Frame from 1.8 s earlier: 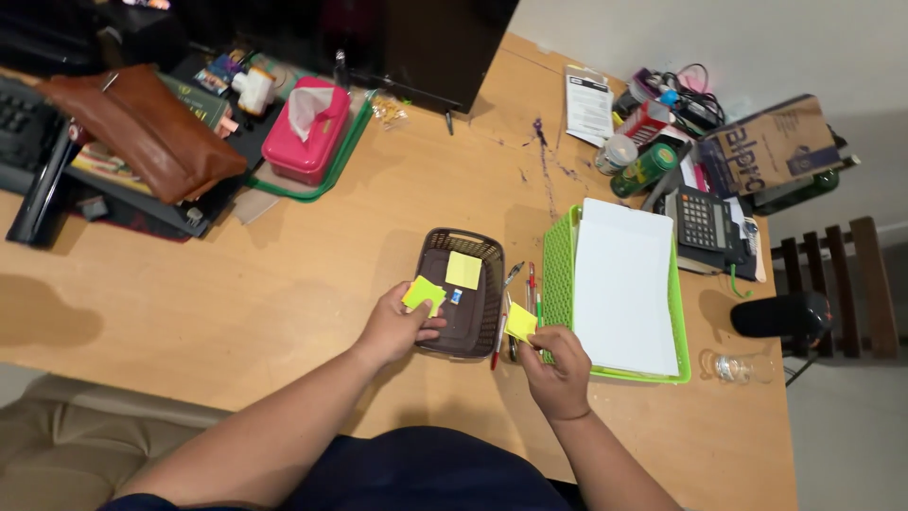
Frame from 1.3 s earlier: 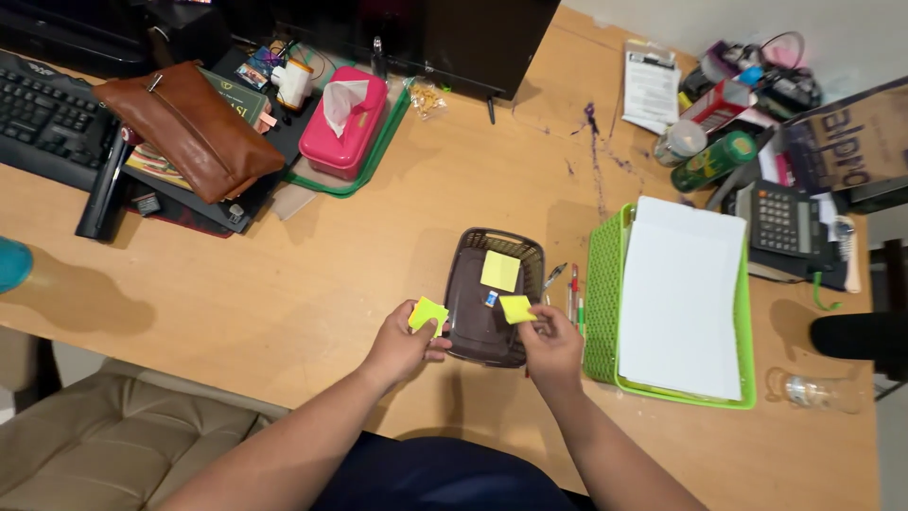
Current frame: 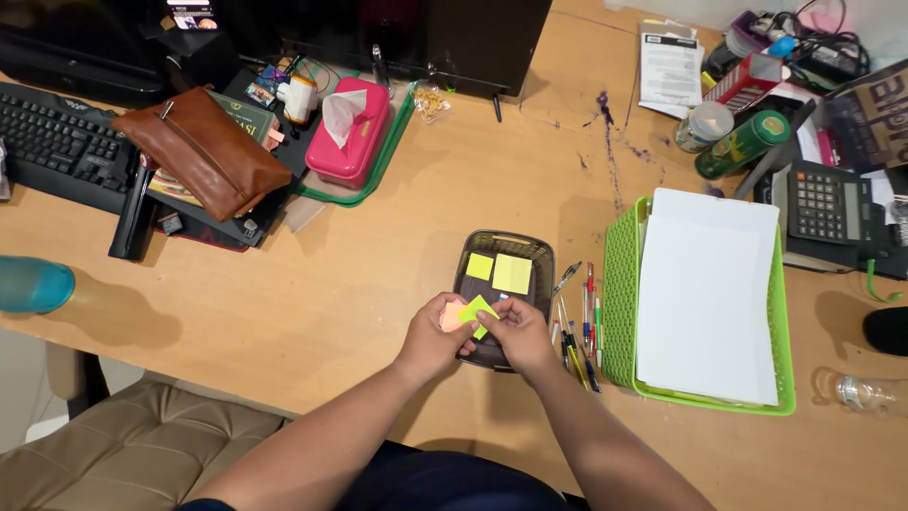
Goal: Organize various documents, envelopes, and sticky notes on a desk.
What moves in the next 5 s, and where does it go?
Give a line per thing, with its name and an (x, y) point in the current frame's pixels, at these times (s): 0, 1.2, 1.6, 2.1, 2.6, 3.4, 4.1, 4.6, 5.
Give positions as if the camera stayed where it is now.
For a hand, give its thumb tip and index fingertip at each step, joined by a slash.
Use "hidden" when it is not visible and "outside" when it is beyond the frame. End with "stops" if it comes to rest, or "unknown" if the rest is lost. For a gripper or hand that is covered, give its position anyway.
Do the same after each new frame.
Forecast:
lime green sticky note pad: (480, 314) (488, 312) (505, 279) (496, 255) (483, 247) (483, 247) (483, 247) hidden hidden
golden yellow sticky note pad: hidden hidden (468, 299) (456, 308) (485, 297) (483, 257) stops
peach sticky note pad: (453, 317) (467, 323) (444, 304) (432, 316) (449, 308) (464, 314) (463, 313) (459, 313) (466, 308)
left hand: (474, 322)/(468, 308) (468, 304)/(482, 302) (449, 298)/(461, 293) (439, 309)/(450, 304) (454, 304)/(459, 298) (465, 313)/(475, 306) (464, 312)/(474, 305) (462, 312)/(471, 303) (466, 312)/(473, 296)
right hand: (482, 315)/(485, 315) (500, 307)/(497, 304) (516, 281)/(515, 275) (502, 267)/(506, 252) (492, 302)/(494, 301) (494, 266)/(508, 256) (493, 266)/(504, 264) (487, 263)/(501, 269) (500, 276)/(502, 279)

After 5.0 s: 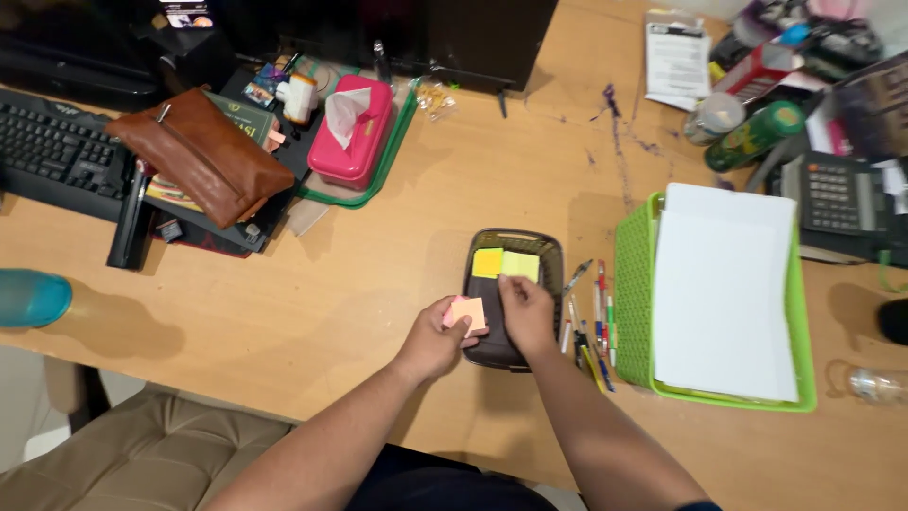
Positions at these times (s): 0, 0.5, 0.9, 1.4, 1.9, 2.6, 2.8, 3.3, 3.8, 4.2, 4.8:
peach sticky note pad: (468, 314) (495, 343) (500, 293) (478, 287) (473, 283) (479, 288) stops
light pink sticky note pad: (451, 315) (470, 339) (462, 326) (462, 319) (462, 314) (482, 321) (494, 328) (497, 323) (487, 316) (502, 312) (534, 314)
hot pink sticky note pad: hidden hidden hidden hidden hidden hidden hidden (480, 320) (473, 314) (487, 309) (496, 309)
left hand: (468, 318)/(475, 301) (491, 343)/(487, 334) (463, 326)/(472, 315) (466, 323)/(477, 314) (465, 320)/(476, 311) (467, 309)/(487, 315) (480, 309)/(500, 324) (475, 307)/(497, 303) (482, 320)/(494, 302) (478, 315)/(489, 302) (494, 319)/(496, 312)
right hand: (502, 280)/(504, 283) (505, 338)/(504, 334) (506, 295)/(516, 285) (493, 274)/(498, 256) (485, 295)/(480, 275) (495, 320)/(496, 301) (499, 330)/(501, 321) (491, 348)/(502, 307) (484, 342)/(489, 301) (495, 332)/(508, 298) (545, 312)/(530, 312)

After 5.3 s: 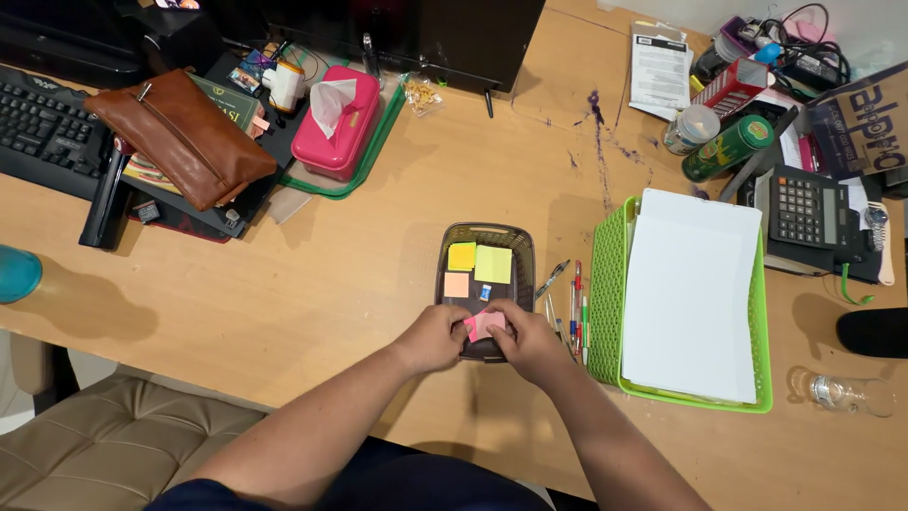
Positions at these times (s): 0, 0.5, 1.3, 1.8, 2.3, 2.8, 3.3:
light pink sticky note pad: (488, 324) (475, 326) (464, 285) (463, 285) (465, 283) stops
left hand: (467, 327)/(470, 333) (468, 333)/(470, 336) (450, 328)/(447, 285) stops
right hand: (491, 329)/(489, 310) (481, 332)/(483, 310) (468, 286)/(488, 279) (476, 277)/(488, 264) (492, 285)/(494, 267) (468, 302)/(470, 277) (514, 283)/(516, 271)

